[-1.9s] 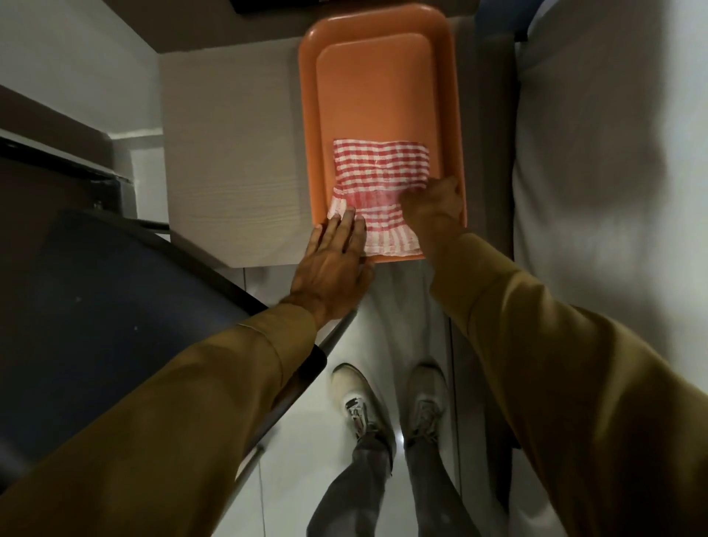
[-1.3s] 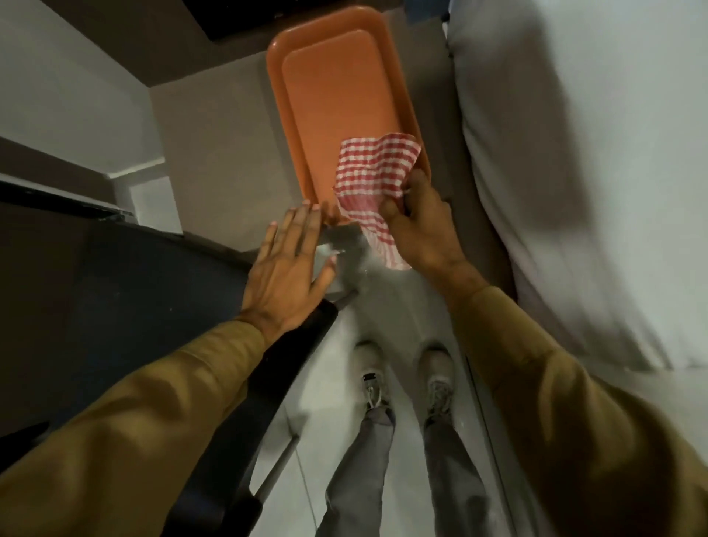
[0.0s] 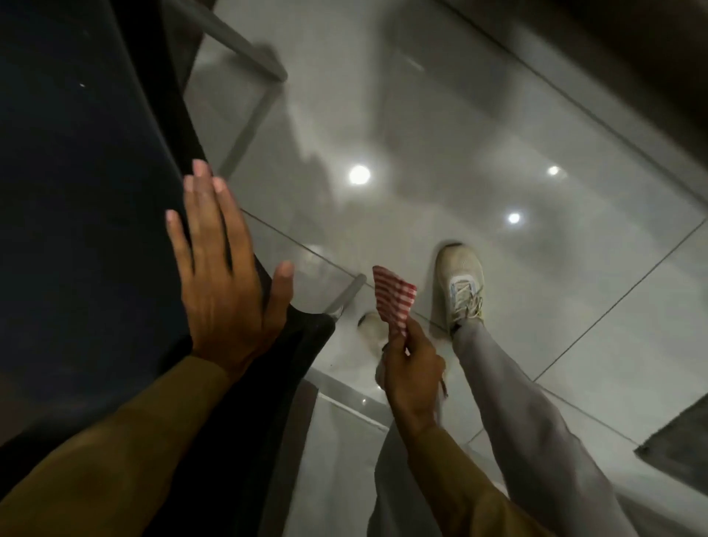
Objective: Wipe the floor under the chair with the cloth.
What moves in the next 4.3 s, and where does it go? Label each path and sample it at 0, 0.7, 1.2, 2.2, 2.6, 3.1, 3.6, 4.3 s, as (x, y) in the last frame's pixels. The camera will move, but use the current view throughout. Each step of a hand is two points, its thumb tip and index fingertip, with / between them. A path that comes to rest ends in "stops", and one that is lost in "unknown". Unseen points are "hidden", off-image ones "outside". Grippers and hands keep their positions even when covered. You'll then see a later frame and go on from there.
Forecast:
red and white checkered cloth: (395, 301) (337, 289) (332, 296) (351, 274) (334, 290) (349, 279) (341, 285) (351, 274)
left hand: (285, 251)/(212, 183) (263, 246)/(210, 183) stops
right hand: (403, 326)/(396, 312) (350, 304)/(339, 294) (343, 320)/(324, 312) (359, 285)/(347, 284) (345, 319)/(330, 312) (358, 285)/(341, 287) (350, 301)/(338, 293) (356, 273)/(356, 274)

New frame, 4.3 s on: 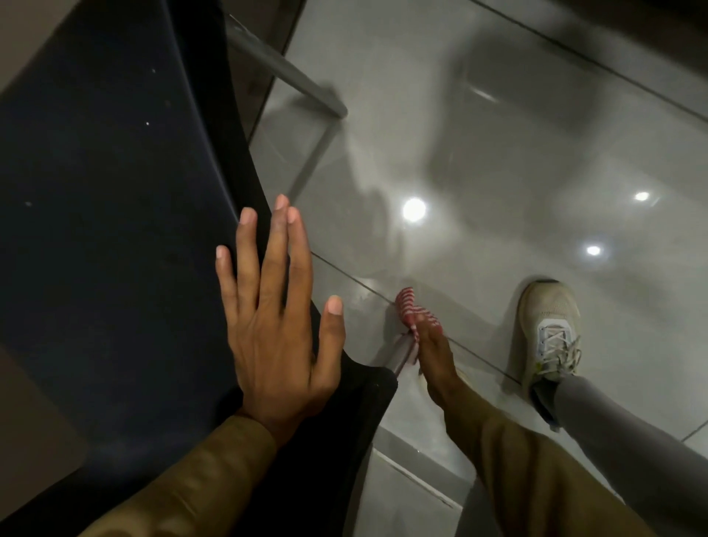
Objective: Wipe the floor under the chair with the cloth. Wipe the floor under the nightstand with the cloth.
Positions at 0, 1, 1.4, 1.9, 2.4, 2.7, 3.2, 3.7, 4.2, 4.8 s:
red and white checkered cloth: (414, 313) (477, 162) (309, 0) (289, 54) outside (289, 47) (266, 42) outside (290, 45) (304, 58)
left hand: (327, 288)/(283, 214) (217, 36)/outside outside outside outside outside outside outside outside outside
right hand: (420, 314)/(418, 313) (504, 166)/(482, 175) (327, 19)/(316, 11) (289, 69)/(290, 62) (234, 8)/outside (290, 40)/(290, 47) (278, 73)/(262, 61) (238, 16)/(229, 15) (292, 35)/(296, 52) (305, 56)/(309, 69)

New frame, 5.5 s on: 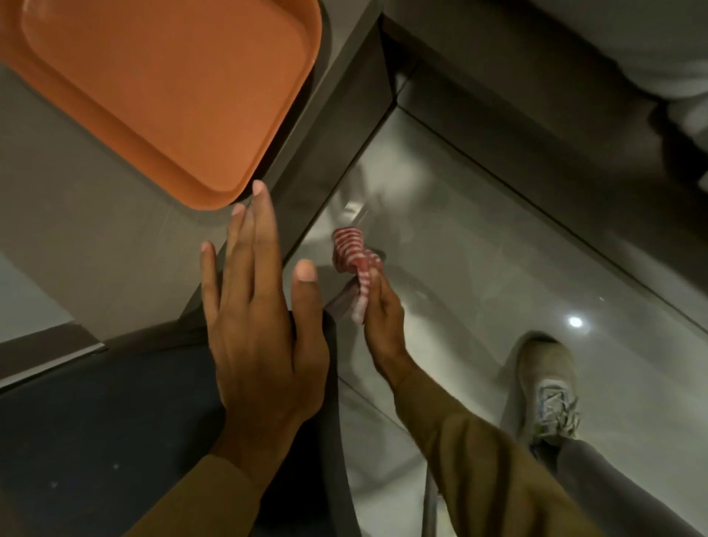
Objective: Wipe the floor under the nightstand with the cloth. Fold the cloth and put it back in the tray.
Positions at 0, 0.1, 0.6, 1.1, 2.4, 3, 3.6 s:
red and white checkered cloth: (356, 259) (364, 255) (372, 311) (366, 129) outside (169, 20) (193, 68)
left hand: (293, 265)/(259, 199) (293, 264)/(258, 199) (292, 268)/(265, 208) (277, 266)/(249, 211) outside (160, 33)/(98, 37) (237, 143)/(211, 111)
right hand: (371, 276)/(366, 255) (376, 264)/(370, 254) (390, 324)/(363, 316) (407, 48)/(368, 97) outside outside (218, 23)/outside

